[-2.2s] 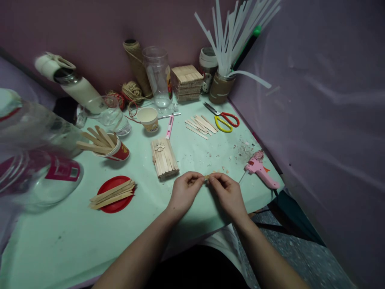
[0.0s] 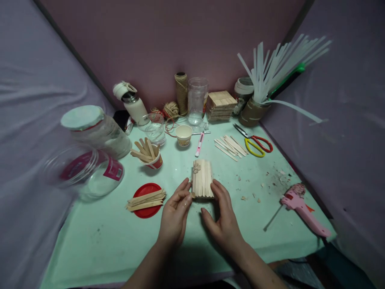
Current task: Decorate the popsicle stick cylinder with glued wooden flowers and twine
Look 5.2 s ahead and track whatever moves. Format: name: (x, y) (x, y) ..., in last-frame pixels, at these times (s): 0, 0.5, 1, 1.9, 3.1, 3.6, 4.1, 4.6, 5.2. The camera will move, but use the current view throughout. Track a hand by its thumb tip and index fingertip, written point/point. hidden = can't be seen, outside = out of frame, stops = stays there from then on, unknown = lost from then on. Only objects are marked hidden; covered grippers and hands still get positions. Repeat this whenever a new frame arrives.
pink hot glue gun: (300, 208) (300, 208) (298, 199) (297, 200) (231, 182) stops
small rounded wooden piece: (192, 195) (186, 193) (189, 186) (191, 181) (198, 188) stops
left hand: (194, 195)/(192, 197) (186, 193)/(185, 195) (187, 186)/(187, 190) (187, 182)/(188, 184) (192, 190)/(194, 188) stops
right hand: (207, 207)/(210, 184) (208, 208)/(213, 184) (296, 204)/(299, 193) (292, 212)/(273, 204) (229, 188)/(226, 202) (228, 189)/(227, 202) (230, 189)/(228, 203) stops

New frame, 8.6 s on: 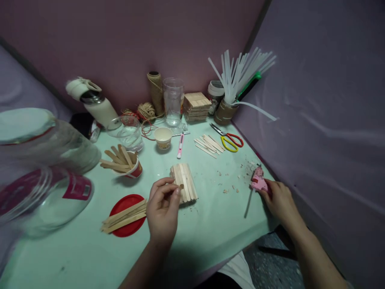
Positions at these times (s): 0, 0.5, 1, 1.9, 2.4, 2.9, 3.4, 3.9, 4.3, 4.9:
small rounded wooden piece: (181, 186) (185, 175) stops
left hand: (177, 189)/(178, 190) (181, 173)/(180, 177) (181, 173)/(180, 174) (176, 172)/(178, 172) (177, 174)/(181, 173) (177, 174)/(181, 173) (177, 174)/(180, 173) (176, 174)/(180, 173) (175, 179)/(182, 177) (174, 180)/(181, 176)
right hand: (261, 186)/(263, 180) (197, 174)/(192, 172) (187, 171)/(185, 172) (187, 170)/(186, 173) (186, 171)/(186, 175) (186, 172)/(186, 175) (187, 172)/(186, 175) (188, 171)/(186, 174) (191, 177)/(184, 178) (191, 178)/(184, 178)

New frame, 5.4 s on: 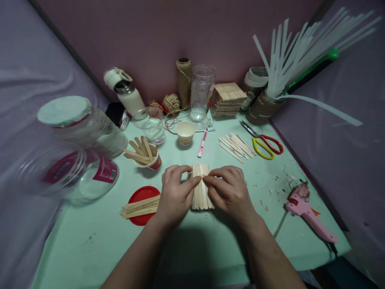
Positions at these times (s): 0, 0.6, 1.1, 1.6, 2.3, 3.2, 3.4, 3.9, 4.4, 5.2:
small wooden petal: hidden hidden hidden hidden hidden hidden hidden (257, 207) (259, 211) (271, 236)
left hand: (192, 181)/(200, 178) (194, 184)/(204, 179) (193, 184)/(204, 178) (193, 183)/(205, 178) (192, 183)/(205, 179) (193, 181)/(203, 178) (194, 182)/(205, 176) (241, 231)/(245, 236) (251, 211)/(255, 214) (263, 235)/(265, 237)
right hand: (212, 182)/(204, 180) (213, 179)/(207, 179) (213, 179)/(208, 180) (214, 178)/(209, 179) (215, 178)/(210, 179) (215, 178)/(211, 179) (221, 195)/(215, 193) (260, 237)/(254, 234) (267, 204)/(263, 204) (273, 237)/(269, 239)

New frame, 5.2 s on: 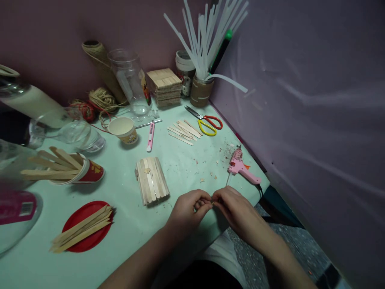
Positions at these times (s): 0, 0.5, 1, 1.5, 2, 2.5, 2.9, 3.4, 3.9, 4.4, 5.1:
small wooden petal: (212, 201) (207, 198) (202, 193) stops
small wooden chip: (215, 177) (215, 177) (214, 177) (205, 189) (204, 190) (204, 190) (204, 190) (204, 190) (205, 190) (207, 189) (220, 163)
left hand: (210, 204)/(212, 204) (205, 198)/(207, 201) (205, 191)/(202, 193) (205, 188)/(200, 189) (206, 189)/(199, 191) stops
right hand: (217, 201)/(214, 204) (219, 184)/(215, 184) (216, 176)/(215, 179) (207, 186)/(207, 192) (205, 187)/(207, 194) (204, 187)/(207, 194) (204, 187)/(206, 194) (205, 187)/(206, 193) (206, 188)/(206, 193) (211, 186)/(211, 191) (224, 161)/(221, 164)

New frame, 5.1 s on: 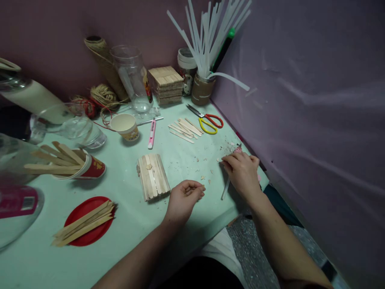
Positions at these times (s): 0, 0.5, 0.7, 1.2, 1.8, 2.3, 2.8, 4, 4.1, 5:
small wooden chip: (212, 172) (211, 170) (211, 171) (207, 184) (204, 188) (213, 173) hidden hidden hidden hidden
small wooden chip: (203, 177) (203, 177) (203, 177) (203, 177) (203, 177) (203, 177) (202, 178) (204, 174) (206, 175) (204, 186)
right hand: (224, 159)/(221, 162) (214, 168)/(213, 172) (213, 169)/(212, 174) (209, 182)/(209, 184) (205, 186)/(207, 190) (216, 171)/(214, 175) (203, 176)/(202, 180) (207, 174)/(206, 179) (208, 174)/(207, 178) (204, 183)/(206, 188)

